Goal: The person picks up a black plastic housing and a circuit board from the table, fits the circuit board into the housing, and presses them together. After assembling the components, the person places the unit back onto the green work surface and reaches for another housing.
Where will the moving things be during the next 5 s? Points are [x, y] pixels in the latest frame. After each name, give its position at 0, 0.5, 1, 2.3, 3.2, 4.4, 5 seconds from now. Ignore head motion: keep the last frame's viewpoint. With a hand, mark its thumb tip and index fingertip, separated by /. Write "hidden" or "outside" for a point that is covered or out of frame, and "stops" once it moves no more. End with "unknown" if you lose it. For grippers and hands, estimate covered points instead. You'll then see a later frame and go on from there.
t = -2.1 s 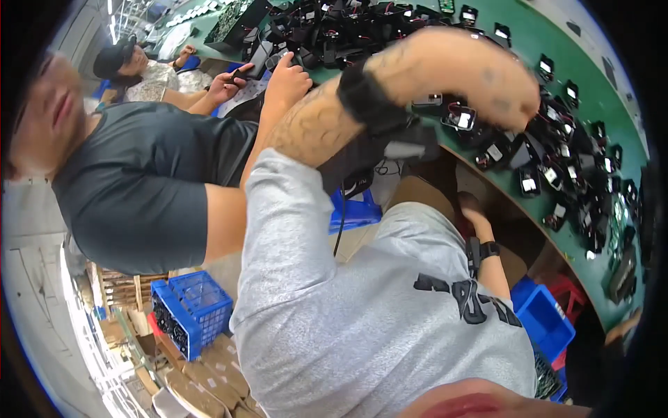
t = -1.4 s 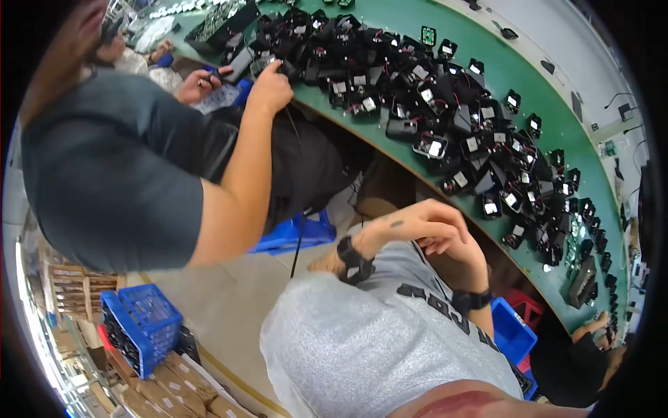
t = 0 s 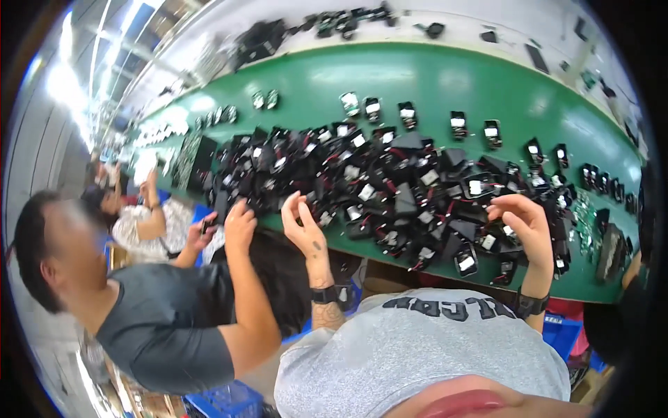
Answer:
black plastic housing: [373, 109] [375, 106] [432, 138] [486, 194] [490, 206] [492, 217] [487, 216]
green circuit board: hidden hidden hidden [534, 217] [516, 206] [505, 220] [493, 214]
left hand: [304, 199]/[302, 190] [379, 112]/[370, 99] [438, 136]/[423, 102] [501, 221]/[492, 171] [501, 234]/[502, 186] [499, 241]/[503, 196] [496, 220]/[493, 200]
right hand: [504, 219]/[494, 205] [539, 234]/[535, 220] [580, 232]/[586, 218] [540, 230]/[524, 214] [509, 224]/[513, 203] [501, 234]/[509, 211] [503, 232]/[506, 220]

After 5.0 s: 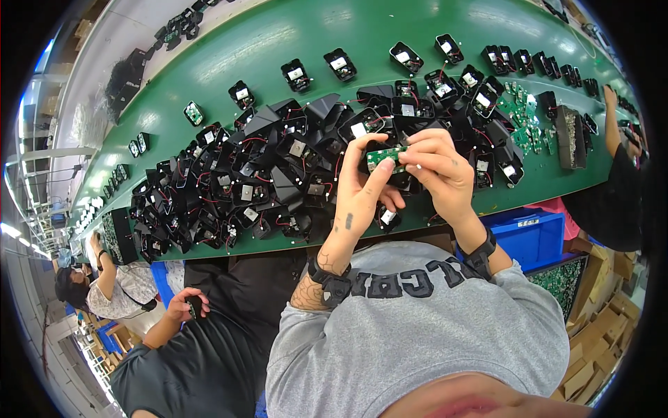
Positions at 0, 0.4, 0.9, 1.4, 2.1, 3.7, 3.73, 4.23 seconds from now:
black plastic housing: [382, 159] [384, 160] [381, 159] [382, 163] [387, 168] [395, 161] [400, 163] [417, 170]
green circuit board: [384, 158] [389, 160] [387, 159] [395, 161] [400, 165] [395, 161] [400, 163] [418, 170]
left hand: [389, 163]/[379, 139] [388, 170]/[376, 137] [388, 172]/[372, 135] [391, 177]/[378, 140] [395, 181]/[393, 147] [396, 178]/[389, 134] [398, 179]/[394, 134] [401, 191]/[414, 145]
right hand: [406, 172]/[401, 159] [415, 160]/[412, 145] [407, 168]/[406, 158] [405, 170]/[411, 165] [408, 183]/[415, 179] [410, 168]/[410, 146] [409, 171]/[406, 144] [419, 178]/[408, 141]

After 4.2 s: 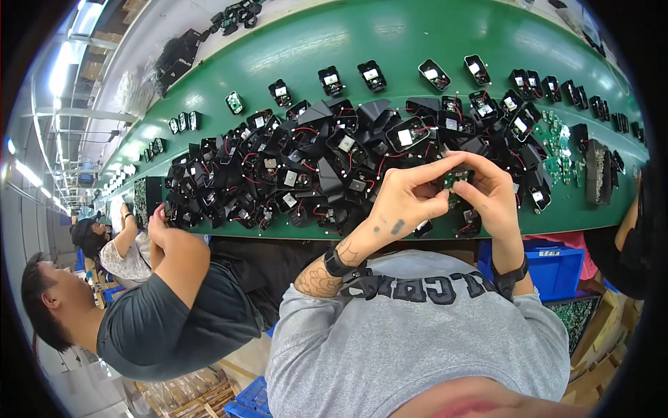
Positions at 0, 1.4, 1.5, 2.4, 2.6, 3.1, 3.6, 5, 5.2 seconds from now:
black plastic housing: [455, 180] [243, 105] stops
green circuit board: [455, 180] [242, 103] stops
black plastic housing: [281, 93] [254, 82] [241, 59] [420, 165] [421, 164] [426, 167] [440, 187] [478, 216] [484, 212]
green circuit board: hidden [586, 128] [589, 128] [436, 210] [436, 207] [442, 204] [451, 192] [475, 203] [479, 196]
left hand: [437, 197]/[454, 156] [252, 78]/[251, 67] [235, 58]/[234, 46] [420, 173]/[420, 142] [422, 173]/[421, 142] [428, 179]/[428, 146] [445, 199]/[443, 159] [473, 224]/[458, 182] [475, 214]/[467, 177]
right hand: [455, 188]/[450, 152] [590, 137]/[588, 132] [591, 137]/[590, 130] [451, 202]/[451, 185] [449, 198]/[449, 181] [453, 193]/[451, 176] [459, 188]/[459, 172] [483, 220]/[488, 208] [485, 210]/[487, 199]

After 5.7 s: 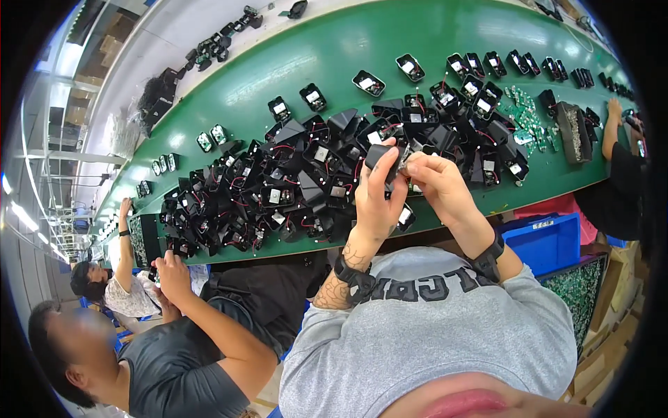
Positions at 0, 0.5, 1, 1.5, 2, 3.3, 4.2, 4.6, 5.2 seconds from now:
black plastic housing: [384, 159] [379, 161] [390, 164] [409, 164] [411, 169] [407, 167] [404, 167] [400, 162] [218, 103]
green circuit board: [404, 159] [398, 166] [407, 166] [415, 165] [421, 174] [408, 169] [403, 166] [400, 162] [217, 102]
left hand: [400, 174]/[388, 148] [392, 175]/[389, 151] [401, 179]/[405, 156] [411, 184]/[408, 145] [419, 191]/[408, 145] [415, 189]/[402, 141] [398, 189]/[396, 155] [398, 186]/[396, 162] [229, 114]/[219, 100]
right hand: [412, 169]/[406, 171] [404, 166]/[396, 170] [415, 169]/[406, 173] [419, 172]/[424, 158] [430, 172]/[432, 164] [418, 172]/[416, 146] [407, 164]/[401, 139] [407, 160]/[400, 134] [541, 135]/[529, 121]

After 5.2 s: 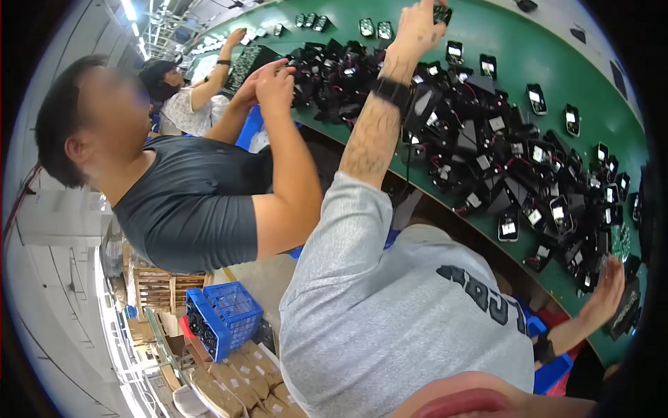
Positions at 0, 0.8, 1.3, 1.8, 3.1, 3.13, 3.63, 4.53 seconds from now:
black plastic housing: [441, 15] [418, 44] stops
green circuit board: [441, 14] [417, 43] stops
black plastic housing: [454, 52] [454, 54] [485, 3] [495, 129] [537, 179] [538, 180] [539, 190] [536, 199]
green circuit board: hidden hidden hidden [609, 280] [560, 210] [560, 210] [566, 211] [546, 204]
left hand: [441, 30]/[441, 13] [455, 56]/[453, 48] [476, 1]/outside [501, 136]/[505, 108] [540, 208]/[550, 158] [540, 209]/[551, 160] [539, 216]/[553, 168] [542, 209]/[543, 180]
right hand: [616, 278]/[617, 260] [605, 279]/[608, 284] [605, 267]/[611, 276] [602, 282]/[604, 288] [553, 225]/[559, 207] [552, 225]/[559, 207] [557, 226]/[565, 210] [548, 222]/[552, 219]

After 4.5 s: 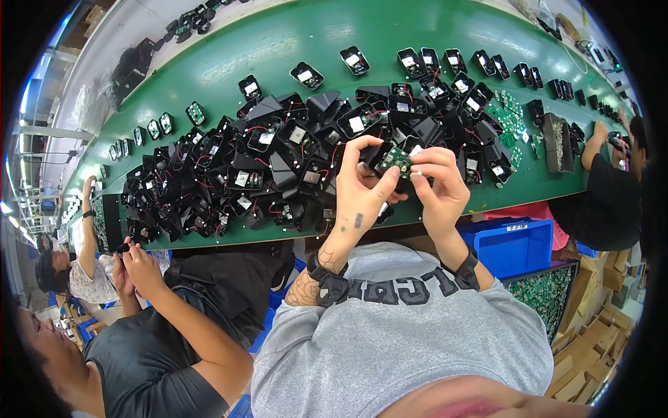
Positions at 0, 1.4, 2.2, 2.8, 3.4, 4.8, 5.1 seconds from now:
black plastic housing: [387, 160] [386, 157] [382, 166] [389, 174] [385, 169] [410, 175] [378, 123]
green circuit board: [396, 162] [395, 158] [398, 165] [405, 164] [404, 167] [410, 176] [378, 120]
left hand: [395, 171]/[378, 143] [392, 168]/[373, 141] [390, 173]/[373, 146] [395, 180]/[386, 153] [393, 188]/[392, 148] [409, 184]/[420, 155] [372, 127]/[384, 95]
right hand: [411, 175]/[412, 170] [410, 162]/[412, 155] [401, 173]/[402, 165] [404, 175]/[403, 172] [413, 173]/[411, 165] [410, 184]/[407, 145] [500, 150]/[496, 141]

